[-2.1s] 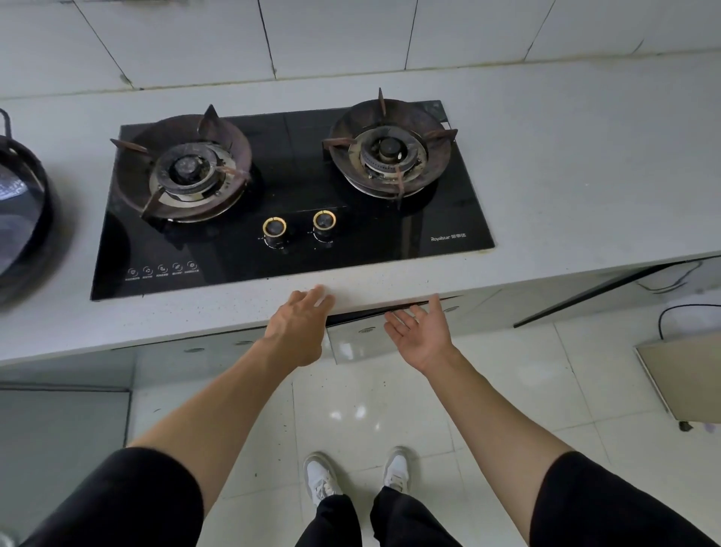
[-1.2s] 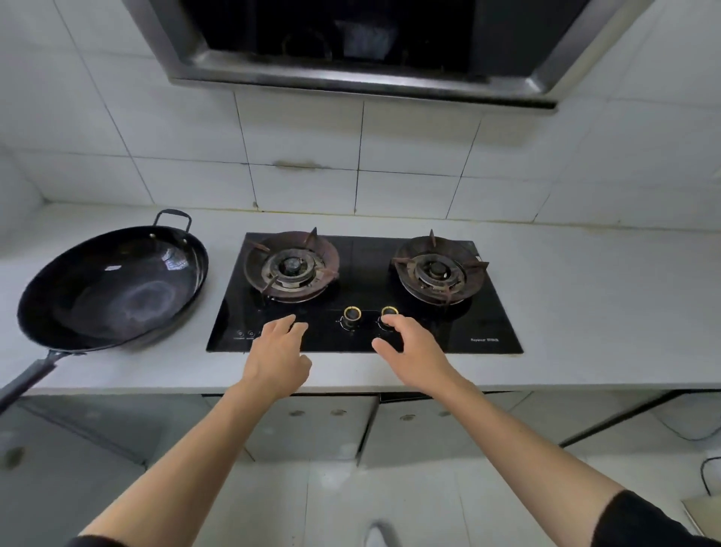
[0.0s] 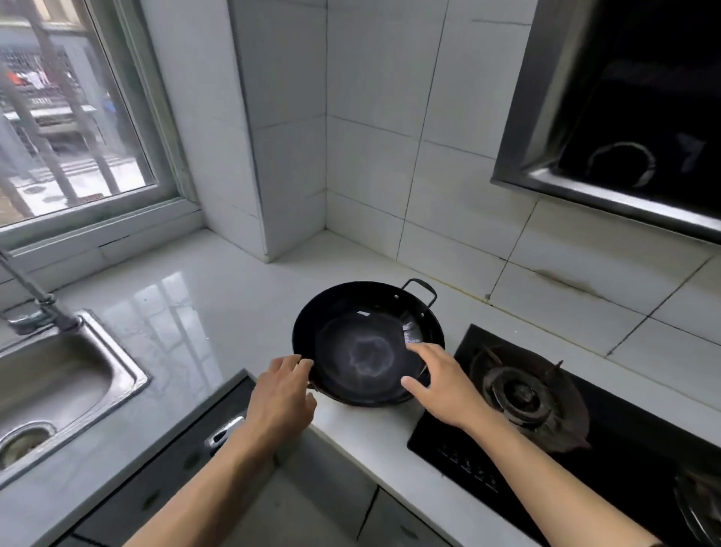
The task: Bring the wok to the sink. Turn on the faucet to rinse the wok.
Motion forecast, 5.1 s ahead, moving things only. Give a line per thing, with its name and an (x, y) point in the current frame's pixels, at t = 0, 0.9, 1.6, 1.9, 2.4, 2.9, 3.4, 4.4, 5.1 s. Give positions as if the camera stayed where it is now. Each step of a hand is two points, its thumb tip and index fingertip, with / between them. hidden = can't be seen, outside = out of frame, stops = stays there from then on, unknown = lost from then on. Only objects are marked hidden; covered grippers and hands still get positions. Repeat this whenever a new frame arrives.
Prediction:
black wok with long handle: (367, 343) (368, 357) (373, 359) (345, 369) (215, 392) (92, 426) (7, 438) outside outside
left hand: (309, 390)/(312, 362) (286, 418)/(300, 390) (272, 416)/(289, 392) (226, 452)/(245, 415) outside/(30, 493) outside outside outside outside
right hand: (403, 376)/(409, 342) (405, 306)/(401, 281) (422, 305)/(411, 287) (397, 309)/(385, 292) (272, 316)/(260, 295) (151, 331)/(139, 310) (78, 337)/(67, 319) (56, 355)/(56, 334) (41, 350)/(38, 331)

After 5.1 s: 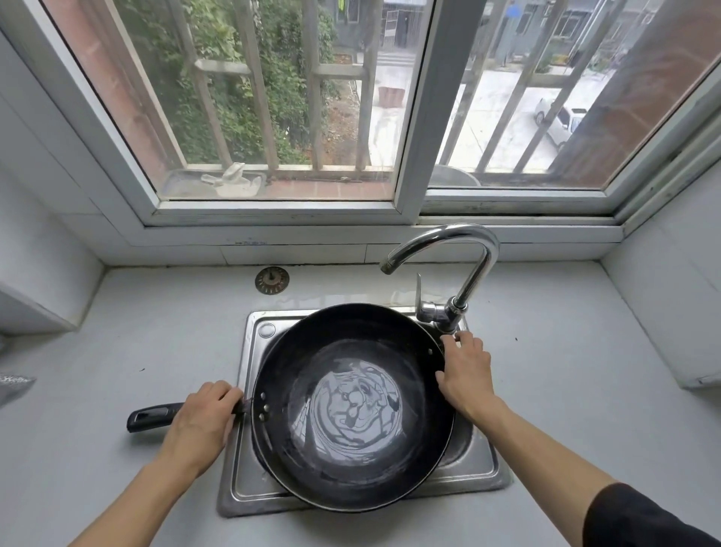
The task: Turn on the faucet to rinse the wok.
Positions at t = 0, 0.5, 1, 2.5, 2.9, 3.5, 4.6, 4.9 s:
right hand: (442, 370)/(445, 342) (420, 348)/(429, 322) (419, 311)/(421, 282) (423, 310)/(422, 274) (423, 311)/(420, 275) (424, 310)/(418, 277) (425, 311)/(413, 278) (425, 312)/(411, 279)

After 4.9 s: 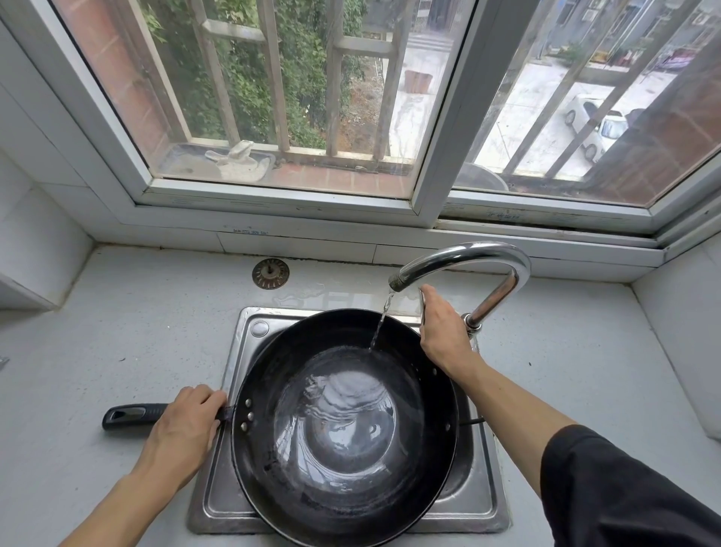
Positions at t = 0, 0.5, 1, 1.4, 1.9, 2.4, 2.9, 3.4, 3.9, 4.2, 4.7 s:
black wok with long handle: (345, 427) (345, 429) (344, 427) (340, 427) (343, 425) (347, 426) (343, 434) (354, 449) (386, 445) (394, 443) (392, 434)
left hand: (210, 435)/(218, 418) (210, 436)/(217, 420) (210, 435)/(217, 420) (219, 432)/(220, 413) (205, 433)/(222, 411) (206, 445)/(234, 404) (205, 433)/(232, 405) (211, 433)/(240, 405) (257, 406)/(280, 384) (265, 397)/(288, 377) (268, 384)/(285, 366)
right hand: (433, 327)/(422, 290) (433, 326)/(423, 288) (425, 369)/(430, 337) (439, 439)/(439, 363) (459, 414)/(428, 361) (455, 418)/(434, 358) (456, 444)/(432, 364) (473, 468)/(446, 387) (519, 481)/(494, 392) (532, 485)/(506, 394) (533, 484)/(499, 394)

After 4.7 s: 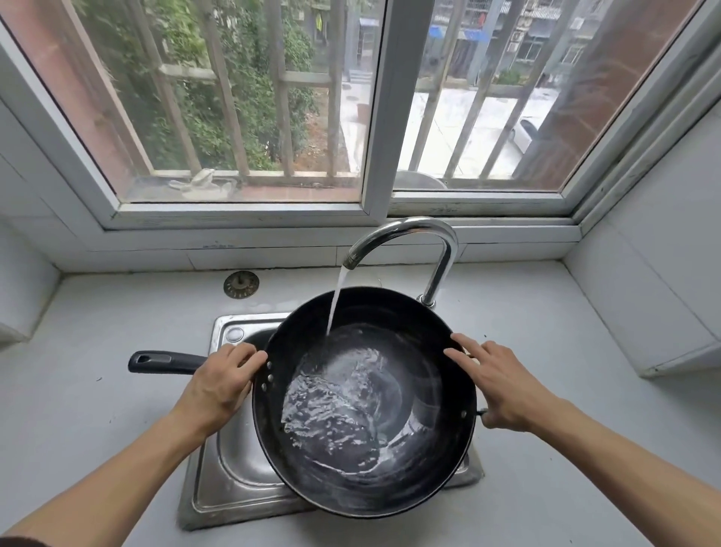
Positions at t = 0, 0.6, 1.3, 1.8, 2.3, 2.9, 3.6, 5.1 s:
black wok with long handle: (364, 401) (392, 407) (390, 402) (396, 381) (406, 383) (356, 393) (283, 413) (249, 365)
left hand: (246, 373)/(261, 356) (271, 382)/(292, 363) (271, 378)/(290, 359) (277, 360)/(295, 337) (286, 356)/(304, 335) (232, 369)/(252, 348) (129, 399)/(161, 375) (90, 376)/(113, 345)
right hand: (489, 424)/(453, 355) (526, 419)/(488, 374) (530, 419)/(490, 372) (544, 425)/(508, 364) (555, 434)/(521, 371) (492, 430)/(459, 363) (413, 415)/(382, 359) (371, 377)/(347, 322)

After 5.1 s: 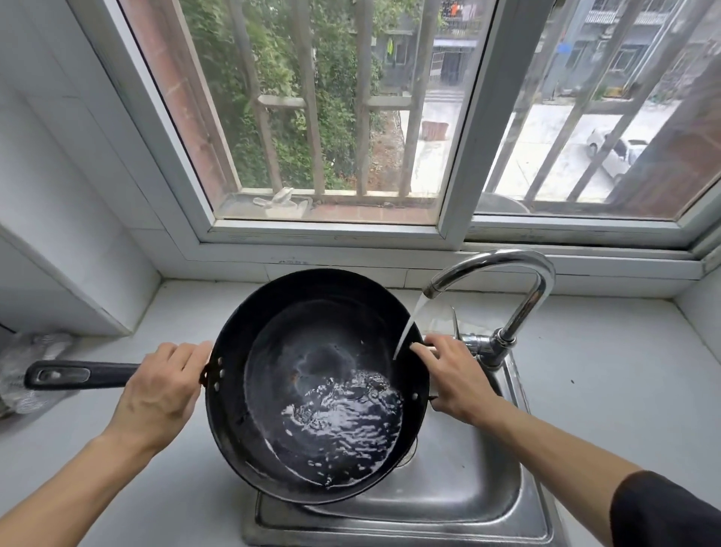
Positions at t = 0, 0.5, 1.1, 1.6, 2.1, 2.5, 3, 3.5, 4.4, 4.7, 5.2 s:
black wok with long handle: (318, 386) (336, 370) (352, 356) (364, 340) (370, 332) (401, 347) (449, 355) (472, 368) (450, 397) (407, 396) (346, 382)
left hand: (180, 380)/(201, 353) (211, 374)/(224, 349) (239, 363)/(245, 340) (254, 351)/(258, 330) (258, 341)/(262, 321) (288, 346)/(294, 329) (327, 343)/(337, 323) (339, 352)/(354, 332) (324, 365)/(337, 350) (285, 367)/(297, 347) (210, 369)/(233, 341)
right hand: (440, 414)/(417, 351) (459, 402)/(437, 342) (470, 381)/(453, 333) (487, 372)/(469, 320) (497, 374)/(481, 315) (543, 401)/(514, 331) (610, 431)/(575, 347) (647, 458)/(603, 361) (621, 482)/(579, 388) (550, 465)/(524, 383) (468, 436)/(454, 362)

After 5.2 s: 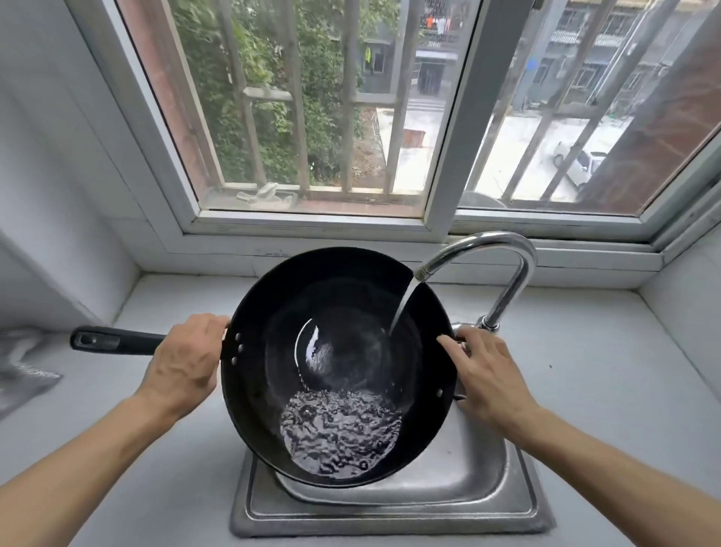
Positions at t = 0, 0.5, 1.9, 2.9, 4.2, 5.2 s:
black wok with long handle: (339, 367) (347, 361) (304, 320) (294, 330) (356, 403) (371, 433)
left hand: (199, 357)/(223, 328) (205, 354)/(232, 323) (166, 298)/(195, 274) (159, 302)/(186, 279) (220, 384)/(253, 350) (259, 411)/(281, 384)
right hand: (458, 416)/(444, 345) (466, 411)/(451, 342) (393, 367)/(403, 317) (391, 373)/(391, 319) (471, 433)/(452, 367) (482, 446)/(455, 383)

